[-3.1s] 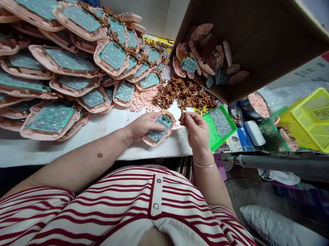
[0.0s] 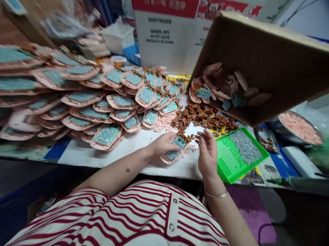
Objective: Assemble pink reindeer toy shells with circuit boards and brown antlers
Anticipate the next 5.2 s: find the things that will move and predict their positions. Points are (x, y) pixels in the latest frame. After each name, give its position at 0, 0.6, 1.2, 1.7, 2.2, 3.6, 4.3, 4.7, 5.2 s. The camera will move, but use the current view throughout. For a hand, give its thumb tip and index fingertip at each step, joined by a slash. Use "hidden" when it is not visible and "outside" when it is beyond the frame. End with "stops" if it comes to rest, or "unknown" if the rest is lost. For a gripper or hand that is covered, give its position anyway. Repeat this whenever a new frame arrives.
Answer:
pink toy shell with fitted circuit board: (174, 148) (152, 81) stops
brown plastic antlers: (186, 138) (159, 71) (161, 78) stops
pink toy shell: hidden hidden hidden hidden (204, 94) (175, 133) (177, 141) (178, 147) (181, 146)
green circuit board with button pad: (204, 94) (204, 94) (204, 94) (212, 93) (224, 93) (173, 154) (181, 164) (179, 164) (187, 160)
left hand: (182, 148)/(182, 141) (164, 79)/(159, 73) (187, 136)/(189, 131) (186, 139)/(189, 138) (187, 138)/(190, 137) (174, 142)/(190, 128) (180, 132)/(191, 137) (179, 138)/(194, 145) (189, 139)/(194, 141)
right hand: (199, 138)/(202, 130) (192, 153)/(190, 150) (194, 111)/(191, 108) (209, 101)/(208, 102) (221, 91)/(223, 90) (187, 155)/(189, 139) (191, 141)/(190, 136) (192, 142)/(189, 135) (192, 140)/(189, 133)

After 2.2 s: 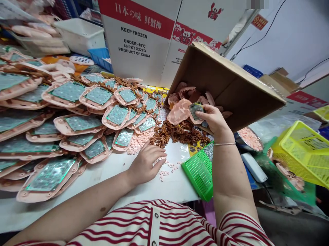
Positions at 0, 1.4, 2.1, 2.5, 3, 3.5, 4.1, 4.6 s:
pink toy shell: (179, 112) (150, 164) (152, 170) (153, 178) (157, 175) (152, 164) (150, 181) (153, 178)
green circuit board with button pad: (197, 111) (147, 191) (157, 199) (155, 199) (163, 191) (159, 180) (173, 160) (170, 155)
left hand: (164, 159)/(167, 158) (148, 179)/(166, 154) (155, 163)/(168, 162) (154, 170)/(171, 170) (165, 168)/(171, 165) (159, 154)/(160, 148) (164, 168)/(164, 168) (170, 174)/(166, 164)
right hand: (194, 111)/(196, 109) (163, 194)/(165, 170) (168, 165)/(167, 160) (168, 167)/(166, 161) (169, 164)/(166, 157) (154, 182)/(164, 151) (173, 157)/(176, 168) (171, 150)/(172, 161)

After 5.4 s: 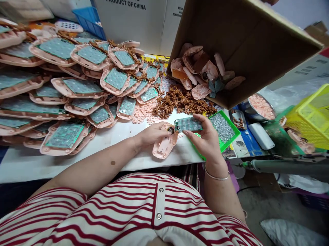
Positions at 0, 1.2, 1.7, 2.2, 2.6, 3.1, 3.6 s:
pink toy shell: (164, 141) (164, 144) (166, 143) (166, 141) (167, 138) stops
green circuit board with button pad: (188, 124) (182, 125) (182, 126) (174, 135) (170, 138) stops
left hand: (174, 136)/(175, 132) (169, 138)/(171, 134) (175, 139)/(175, 133) (173, 136)/(177, 132) (173, 133)/(177, 128) (175, 133)/(178, 126) (175, 132)/(178, 125)
right hand: (183, 131)/(191, 114) (181, 125)/(182, 123) (182, 127)/(180, 125) (178, 141)/(173, 136) (170, 147)/(165, 142) stops

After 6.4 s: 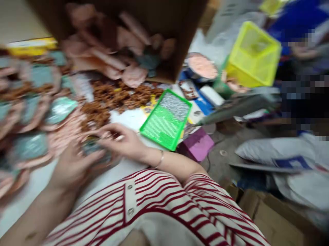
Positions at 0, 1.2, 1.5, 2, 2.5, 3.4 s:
pink toy shell: (94, 148) (75, 140) (77, 141) (82, 143) (137, 163) (141, 156)
green circuit board with button pad: (93, 147) (75, 140) (77, 141) (82, 143) (137, 163) (141, 156)
gray electric screwdriver: (242, 106) (242, 106) (242, 106) (242, 106) (242, 106) (206, 106)
left hand: (108, 149)/(104, 133) (79, 137)/(80, 127) (80, 139)/(81, 128) (87, 143)/(88, 129) (143, 165)/(145, 148) (149, 156)/(147, 142)
right hand: (89, 147)/(95, 133) (88, 152)/(95, 147) (90, 148)/(99, 149) (95, 152)/(103, 149) unknown

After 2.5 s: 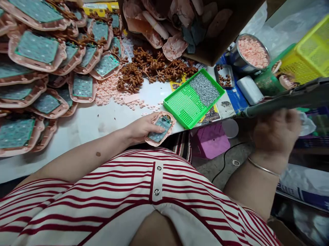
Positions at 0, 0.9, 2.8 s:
gray electric screwdriver: (288, 101) (240, 95) (225, 93)

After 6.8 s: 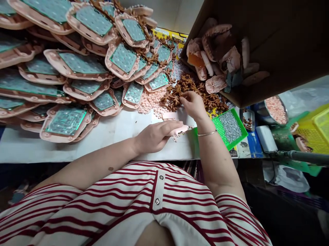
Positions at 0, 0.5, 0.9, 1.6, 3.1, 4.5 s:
pink toy shell: (175, 130) (162, 121) (160, 118) (169, 138) (165, 135) (163, 142)
green circuit board with button pad: (165, 126) (162, 122) (160, 119) (169, 139) (165, 135) (163, 142)
brown plastic antlers: (180, 100) (201, 98) (188, 111) (189, 131) (194, 125) (177, 130)
left hand: (172, 138)/(181, 123) (171, 123)/(168, 109) (168, 119)/(165, 105) (174, 145)/(181, 131) (174, 139)/(178, 127) (170, 147)/(174, 137)
right hand: (179, 97)/(180, 96) (201, 90)/(201, 89) (191, 110)/(190, 107) (187, 128)/(182, 124) (196, 124)/(191, 122) (178, 128)/(179, 123)

